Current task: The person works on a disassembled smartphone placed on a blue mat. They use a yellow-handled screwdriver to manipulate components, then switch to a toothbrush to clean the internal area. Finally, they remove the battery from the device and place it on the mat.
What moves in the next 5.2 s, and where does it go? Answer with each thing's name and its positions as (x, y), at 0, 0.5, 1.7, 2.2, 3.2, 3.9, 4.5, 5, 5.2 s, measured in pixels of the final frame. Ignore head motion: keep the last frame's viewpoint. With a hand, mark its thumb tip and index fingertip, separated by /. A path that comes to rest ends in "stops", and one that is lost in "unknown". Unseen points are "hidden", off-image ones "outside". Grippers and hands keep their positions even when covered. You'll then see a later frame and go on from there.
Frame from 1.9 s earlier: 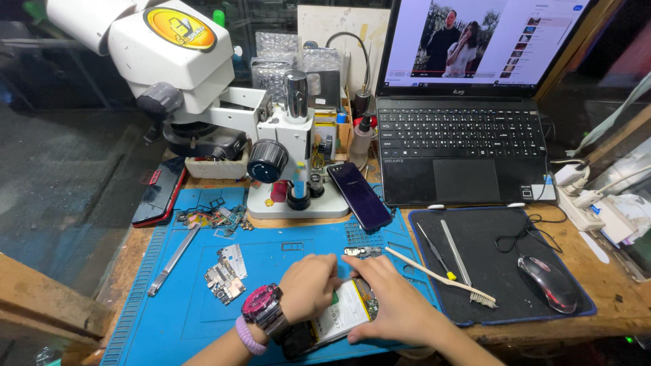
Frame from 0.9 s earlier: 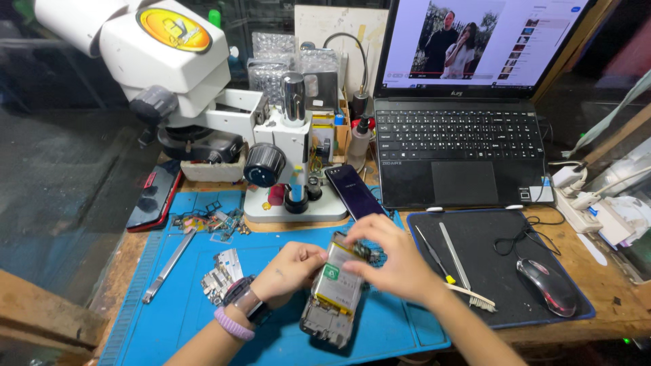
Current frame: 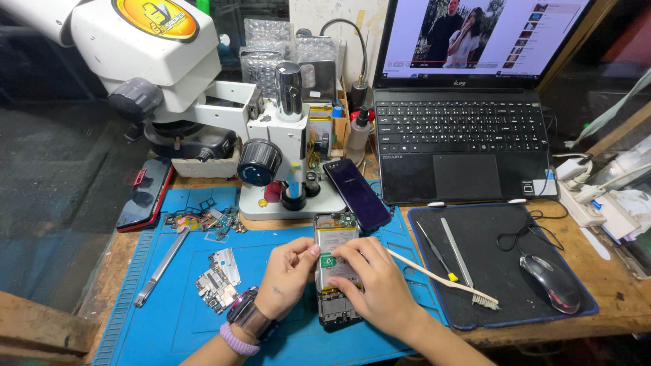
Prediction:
disassembled smartphone: (339, 271) (342, 276) (344, 282) (345, 285) (348, 291) (351, 297) (340, 303) (341, 307) (340, 308)
phone battery with green pull tab: (338, 260) (340, 267) (343, 272) (342, 276) (345, 280) (348, 288) (340, 293) stops
left hand: (317, 248)/(329, 250) (324, 257)/(333, 259) (327, 259)/(334, 261) (330, 263)/(337, 265) (333, 267)/(340, 266) (336, 273)/(338, 273) (336, 267)/(319, 233) (351, 294)/(338, 236) (347, 293)/(337, 239)
right hand: (334, 283)/(337, 256) (337, 264)/(344, 261) (339, 272)/(345, 255) (345, 277)/(348, 271) (336, 285)/(349, 273) (342, 276)/(340, 290) (338, 294)/(330, 284) (346, 313)/(345, 313) (341, 317)/(338, 311)

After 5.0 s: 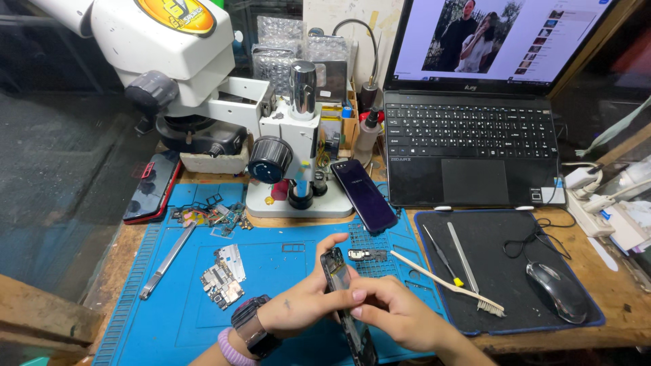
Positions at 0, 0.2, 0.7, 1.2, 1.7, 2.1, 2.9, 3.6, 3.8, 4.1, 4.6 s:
disassembled smartphone: (348, 306) (347, 307) (348, 309) (351, 312) (351, 316) (348, 317) (349, 323) (351, 321) (352, 319) (352, 317) (353, 312)
phone battery with green pull tab: (347, 296) (346, 293) (346, 294) (350, 299) (350, 304) (351, 306) (352, 311) (353, 309) (352, 305) hidden hidden
left hand: (358, 293)/(346, 235) (355, 292)/(345, 238) (356, 285)/(349, 242) (354, 290)/(351, 245) (356, 291)/(354, 255) (358, 302)/(361, 267) (361, 324)/(362, 286) (358, 317)/(363, 272) (360, 313)/(364, 264) (362, 307)/(361, 255) (369, 362)/(357, 256)
right hand: (353, 312)/(352, 312) (348, 316)/(345, 309) (346, 313)/(343, 304) (347, 315)/(351, 316) (353, 310)/(345, 323) (357, 320)/(348, 333) (360, 337)/(368, 351) (359, 335)/(358, 348) (355, 346)/(368, 344) (350, 330)/(375, 356) (359, 324)/(387, 354)

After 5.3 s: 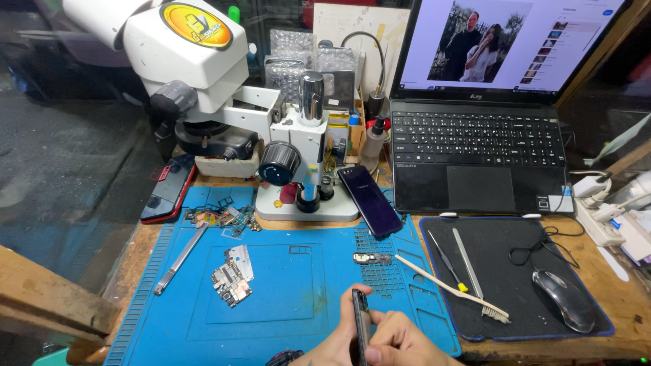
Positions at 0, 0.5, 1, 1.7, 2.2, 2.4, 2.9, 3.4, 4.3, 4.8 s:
disassembled smartphone: (361, 327) (367, 337) (369, 340) (361, 338) (364, 342) (362, 348) (367, 346) (369, 344) (368, 332) (377, 340)
phone battery with green pull tab: hidden hidden hidden hidden hidden hidden hidden hidden (377, 333) (383, 348)
left hand: (376, 364)/(370, 286) (386, 330)/(372, 298) (394, 353)/(375, 315) (367, 332)/(365, 313) (376, 342)/(371, 339) (367, 353)/(367, 330) (370, 351)/(370, 331) (382, 359)/(374, 339) (391, 340)/(369, 280) (394, 365)/(376, 287)
right hand: (369, 352)/outside (379, 364)/outside outside (372, 362)/outside outside/(380, 343) (498, 341)/(527, 298) (612, 320)/(640, 265) (567, 298)/(610, 266) (386, 355)/outside outside

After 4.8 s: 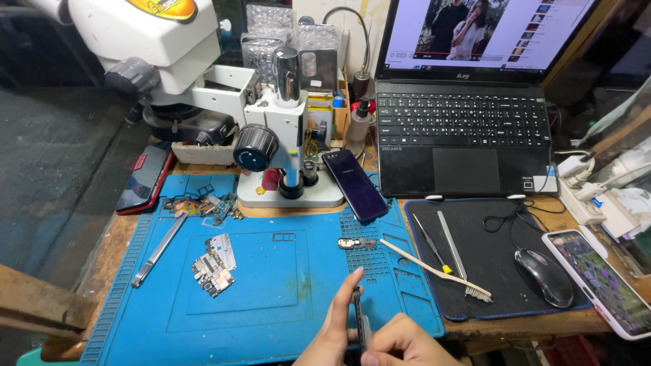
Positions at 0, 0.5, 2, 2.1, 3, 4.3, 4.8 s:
disassembled smartphone: (361, 326) (364, 339) (366, 335) (363, 329) (369, 301) (364, 300) (360, 309)
phone battery with green pull tab: (367, 333) (370, 348) (370, 345) (367, 338) hidden hidden hidden
left hand: (378, 350)/(360, 273) (380, 354)/(369, 302) (376, 351)/(363, 293) (374, 350)/(356, 283) (356, 314)/(355, 298) (354, 298)/(343, 299) (367, 305)/(341, 308)
right hand: (369, 360)/outside outside unknown

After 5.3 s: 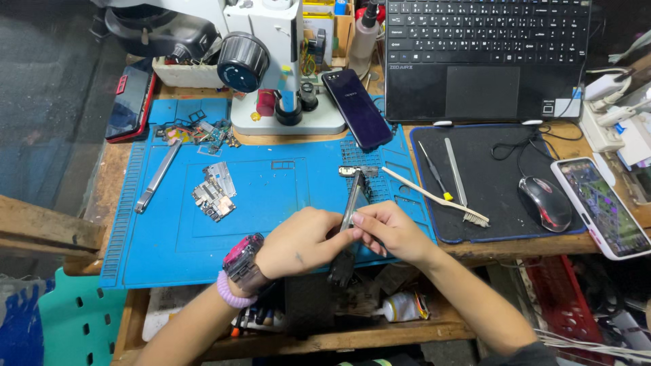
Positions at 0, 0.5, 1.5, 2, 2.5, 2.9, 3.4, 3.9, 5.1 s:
disassembled smartphone: (350, 230) (354, 222) (353, 287) (359, 295) (364, 315) (370, 319) (378, 325) (377, 336) (373, 338)
phone battery with green pull tab: hidden hidden (359, 282) (363, 286) (370, 315) (376, 321) (384, 329) (383, 346) (379, 346)
left hand: (360, 235)/(349, 241) (355, 237)/(358, 234) (378, 335)/(368, 217) (371, 328)/(372, 232) (377, 359)/(376, 261) outside/(385, 265) outside/(390, 278) outside/(392, 293) outside/(385, 294)
right hand: (359, 215)/(361, 240) (361, 224)/(370, 248) (357, 304)/(391, 310) (365, 304)/(398, 323) (375, 334)/(405, 351) outside/(409, 344) (379, 363)/(427, 354) outside/(430, 362) outside

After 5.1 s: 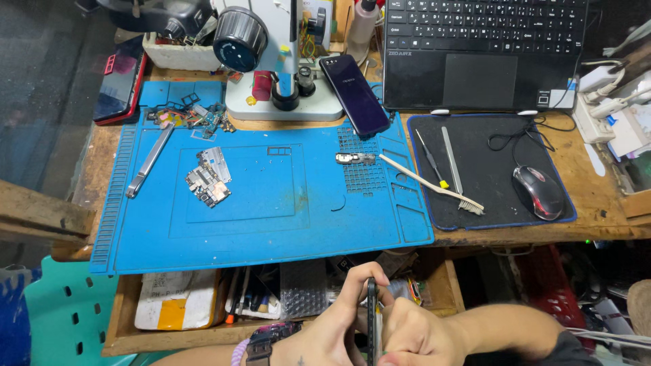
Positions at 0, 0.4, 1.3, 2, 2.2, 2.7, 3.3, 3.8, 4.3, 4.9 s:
phone battery with green pull tab: (378, 331) (378, 331) (380, 335) (379, 333) (379, 334) (381, 336) (384, 335) (384, 342) (387, 345) (390, 345)
left hand: outside/(385, 281) outside/(382, 280) outside/(383, 277) outside/(384, 274) outside/(384, 273) outside/(383, 275) outside/(385, 273) (383, 322)/(391, 280) (385, 329)/(385, 291) (383, 329)/(394, 290)
right hand: (388, 359)/(421, 353) (389, 360)/(424, 349) (394, 359)/(428, 346) (394, 356)/(431, 347) (395, 356)/(430, 345) (396, 355)/(428, 347) (400, 357)/(428, 358) (398, 362)/(431, 358) (401, 361)/(429, 361) (406, 357)/(435, 363)

